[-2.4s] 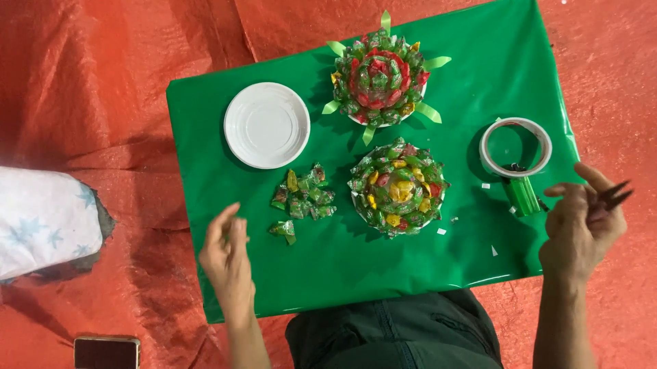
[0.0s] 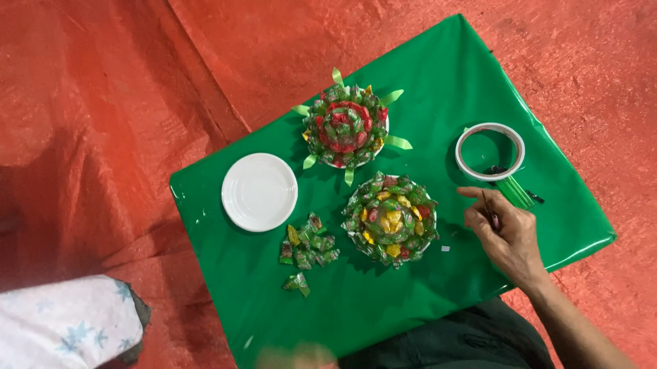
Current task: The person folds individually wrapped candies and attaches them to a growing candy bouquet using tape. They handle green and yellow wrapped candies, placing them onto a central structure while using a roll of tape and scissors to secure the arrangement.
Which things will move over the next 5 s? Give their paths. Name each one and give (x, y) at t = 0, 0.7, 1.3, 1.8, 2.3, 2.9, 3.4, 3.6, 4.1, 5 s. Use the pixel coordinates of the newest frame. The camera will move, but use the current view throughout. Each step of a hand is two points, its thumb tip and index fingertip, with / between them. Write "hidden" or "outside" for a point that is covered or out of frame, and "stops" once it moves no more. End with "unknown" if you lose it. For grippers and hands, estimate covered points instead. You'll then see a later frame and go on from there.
small dark scissors: (491, 213) (483, 209) (484, 209) (483, 209) (482, 209) (425, 186) (411, 181) (399, 179) (390, 176) (401, 171)
right hand: (470, 209)/(464, 200) (461, 206)/(455, 193) (462, 207)/(455, 193) (461, 207)/(455, 195) (460, 208)/(452, 196) (406, 191)/(408, 186) (407, 184)/(412, 179) (403, 180)/(410, 179) (401, 180)/(409, 180) (396, 178)/(401, 173)

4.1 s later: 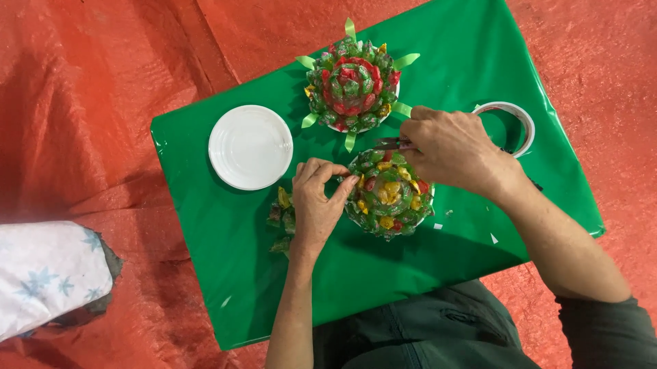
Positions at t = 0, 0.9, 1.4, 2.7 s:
small dark scissors: (395, 145) (409, 140) (420, 140) (467, 140)
left hand: (355, 172)/(348, 178) (361, 150)/(358, 145) (378, 151)/(378, 148) (379, 154)/(375, 155)
right hand: (407, 149)/(415, 151) (402, 146)/(407, 143) (409, 147)/(411, 140) (449, 146)/(460, 134)

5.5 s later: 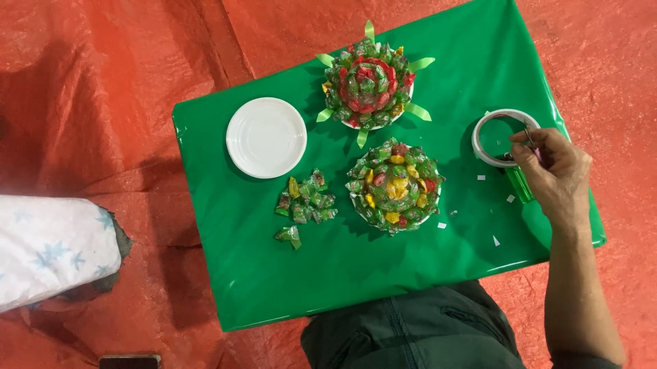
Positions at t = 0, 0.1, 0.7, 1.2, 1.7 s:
small dark scissors: (533, 147) (532, 147) (537, 158) (504, 173) (471, 173)
bunch of light green ribbon leaves: hidden (214, 318) (276, 229) (250, 208) (238, 217)
right hand: (519, 145)/(515, 142) (517, 147)/(514, 143) (522, 157)/(519, 154) (486, 171)/(491, 165) (460, 178)/(466, 158)

